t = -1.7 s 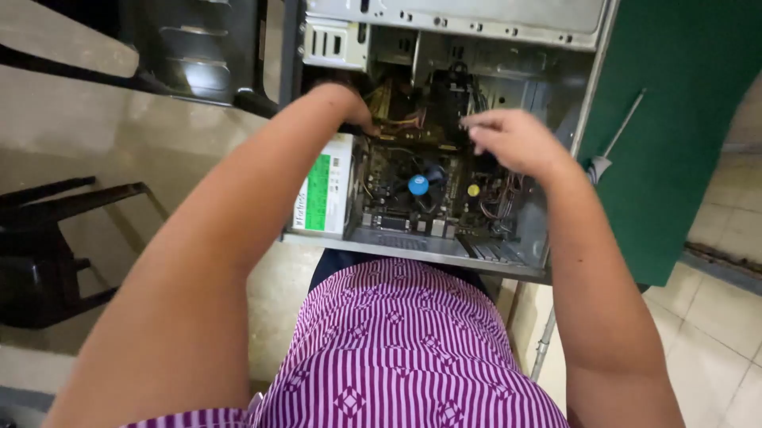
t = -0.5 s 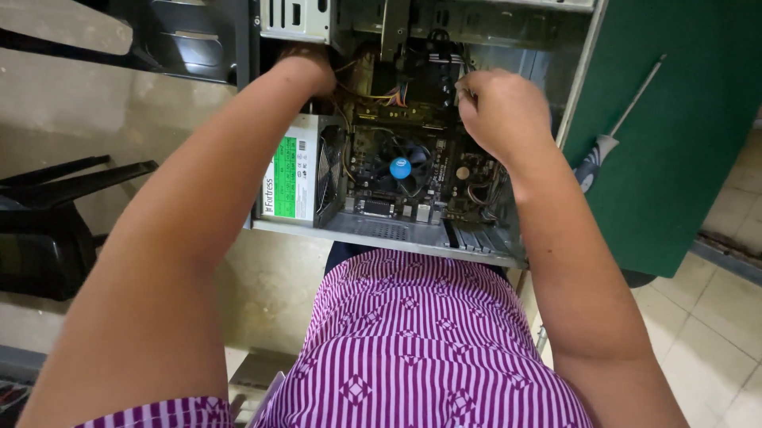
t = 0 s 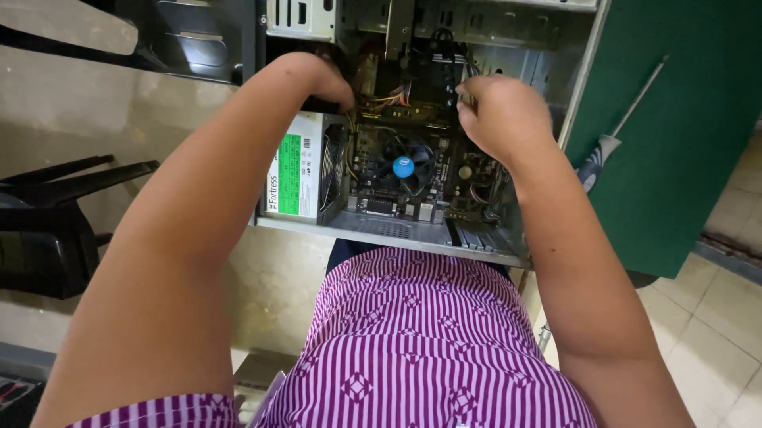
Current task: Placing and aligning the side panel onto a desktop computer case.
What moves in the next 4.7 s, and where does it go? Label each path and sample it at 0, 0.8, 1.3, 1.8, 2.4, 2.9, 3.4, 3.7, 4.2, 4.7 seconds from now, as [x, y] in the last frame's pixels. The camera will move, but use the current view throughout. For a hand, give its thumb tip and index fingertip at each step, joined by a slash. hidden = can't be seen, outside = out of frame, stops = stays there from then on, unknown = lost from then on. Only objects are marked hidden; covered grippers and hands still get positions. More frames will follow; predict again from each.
open desktop computer case: [418, 89] [418, 89] [418, 89] [418, 89] [400, 90] [369, 88] [369, 88] [369, 88] [369, 88] [415, 94]
left hand: [346, 110]/[337, 85] [267, 4]/[238, 23] [172, 55]/[166, 108] [162, 96]/[165, 77] [245, 122]/[234, 80] [310, 162]/[357, 73] [290, 77]/[299, 22] [226, 86]/[325, 47] [343, 106]/[322, 32] [303, 90]/[254, 26]
right hand: [465, 104]/[461, 94] [459, 75]/[484, 105] [640, 47]/[660, 41] [572, 130]/[587, 111] [545, 129]/[591, 102] [420, 113]/[430, 59] [331, 208]/[364, 140] [297, 221]/[311, 117] [397, 168]/[395, 121] outside

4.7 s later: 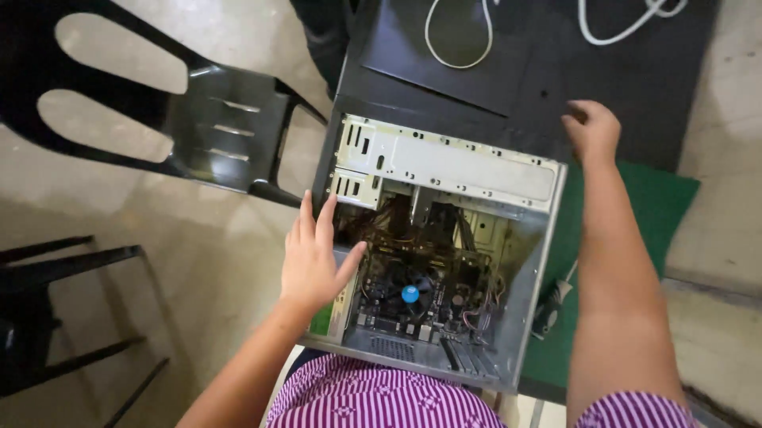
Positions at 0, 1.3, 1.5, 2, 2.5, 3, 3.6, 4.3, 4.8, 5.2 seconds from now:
left hand: [362, 245]/[332, 198] [338, 228]/[314, 194] [322, 220]/[318, 194] [322, 221]/[317, 195] [324, 225]/[318, 199] [324, 226]/[318, 198] [383, 275]/[389, 279] [421, 319]/[421, 283] [421, 320]/[421, 283] [433, 286]/[427, 286]
right hand: [565, 115]/[569, 101] [580, 135]/[582, 136] [574, 210]/[570, 209] [535, 271]/[532, 268] [535, 274]/[537, 265] [537, 275]/[540, 267] [506, 272]/[502, 273] [453, 275]/[456, 282] stops

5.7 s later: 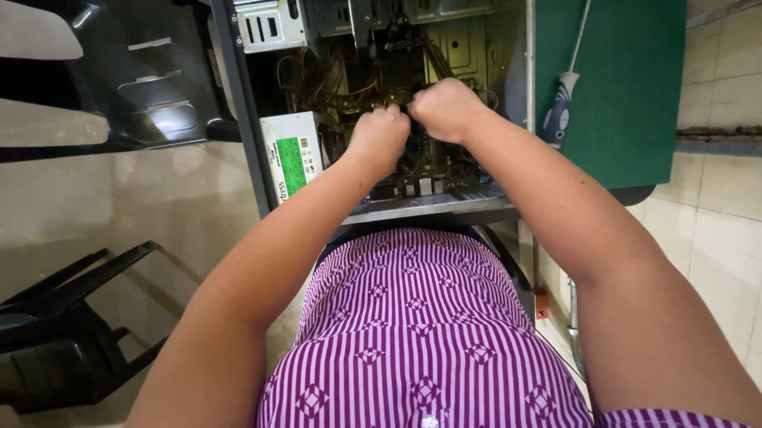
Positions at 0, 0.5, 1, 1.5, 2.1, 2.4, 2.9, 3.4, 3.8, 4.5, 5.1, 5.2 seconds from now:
left hand: [392, 135]/[394, 131] [397, 125]/[401, 125] [385, 149]/[399, 123] [386, 161]/[402, 121] [388, 158]/[399, 120] [390, 157]/[397, 123] [372, 120]/[373, 122] [378, 175]/[380, 180] stops
right hand: [429, 113]/[433, 122] [426, 110]/[430, 120] [428, 112]/[435, 120] [450, 113]/[456, 112] [421, 172]/[429, 167] [416, 175]/[427, 164] [415, 180]/[431, 164] [413, 178]/[437, 173] [414, 172]/[434, 174] stops

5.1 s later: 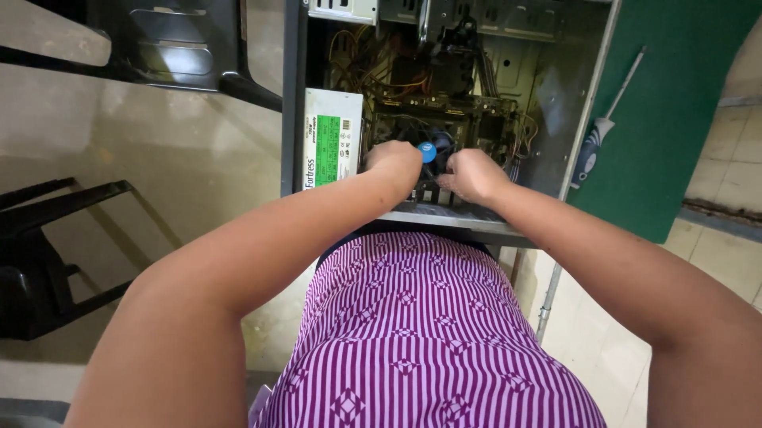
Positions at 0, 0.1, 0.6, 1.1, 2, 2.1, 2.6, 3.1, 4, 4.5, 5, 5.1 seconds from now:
left hand: [398, 173]/[397, 174] [398, 173]/[399, 174] [400, 166]/[403, 169] [392, 168]/[390, 174] [414, 127]/[415, 134] [424, 126]/[424, 133] [431, 126]/[427, 122] [425, 141]/[431, 126] [421, 156]/[425, 140] stops
right hand: [441, 182]/[454, 186] [441, 180]/[452, 187] [439, 180]/[453, 184] [459, 179]/[472, 185] [449, 178]/[460, 178] [448, 179]/[461, 180] [446, 188]/[457, 184] [467, 139]/[459, 124] [464, 126]/[468, 132] [470, 123]/[470, 132] [459, 123]/[474, 135] [458, 124]/[471, 134]

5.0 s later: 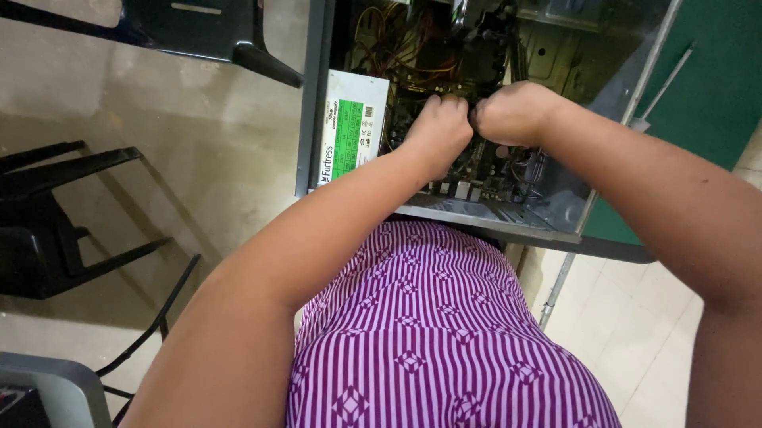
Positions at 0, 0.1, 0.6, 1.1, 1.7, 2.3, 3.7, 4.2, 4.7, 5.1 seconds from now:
left hand: [444, 147]/[453, 132] [444, 146]/[451, 132] [445, 144]/[455, 128] [450, 134]/[455, 129] [421, 102]/[426, 99] [423, 102]/[424, 113] [417, 104]/[414, 117] [410, 117]/[416, 107] [416, 102]/[424, 108] [409, 117]/[416, 122]
right hand: [485, 117]/[500, 130] [485, 117]/[497, 129] [490, 121]/[499, 126] [493, 128]/[504, 123] [455, 162]/[476, 111] [458, 155]/[458, 121] [443, 160]/[461, 151] [436, 165]/[466, 153] [437, 166]/[461, 148] [438, 165]/[460, 147]

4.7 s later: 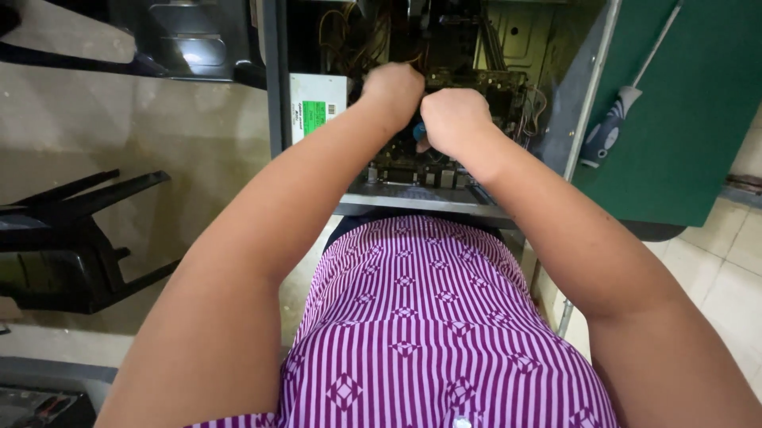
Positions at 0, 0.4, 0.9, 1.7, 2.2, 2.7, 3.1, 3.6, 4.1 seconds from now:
left hand: [396, 92]/[406, 98] [391, 108]/[400, 112] [398, 97]/[404, 107] [384, 107]/[387, 111] [380, 104]/[375, 116] [374, 87]/[386, 77] [392, 89]/[400, 95] [387, 102]/[396, 112] [386, 96]/[388, 107]
right hand: [418, 152]/[442, 133] [420, 151]/[440, 131] [418, 152]/[443, 137] [418, 150]/[448, 139] [417, 150]/[447, 137] [417, 148]/[433, 100] [432, 108]/[427, 94] [443, 94]/[442, 109] [456, 97]/[441, 101]

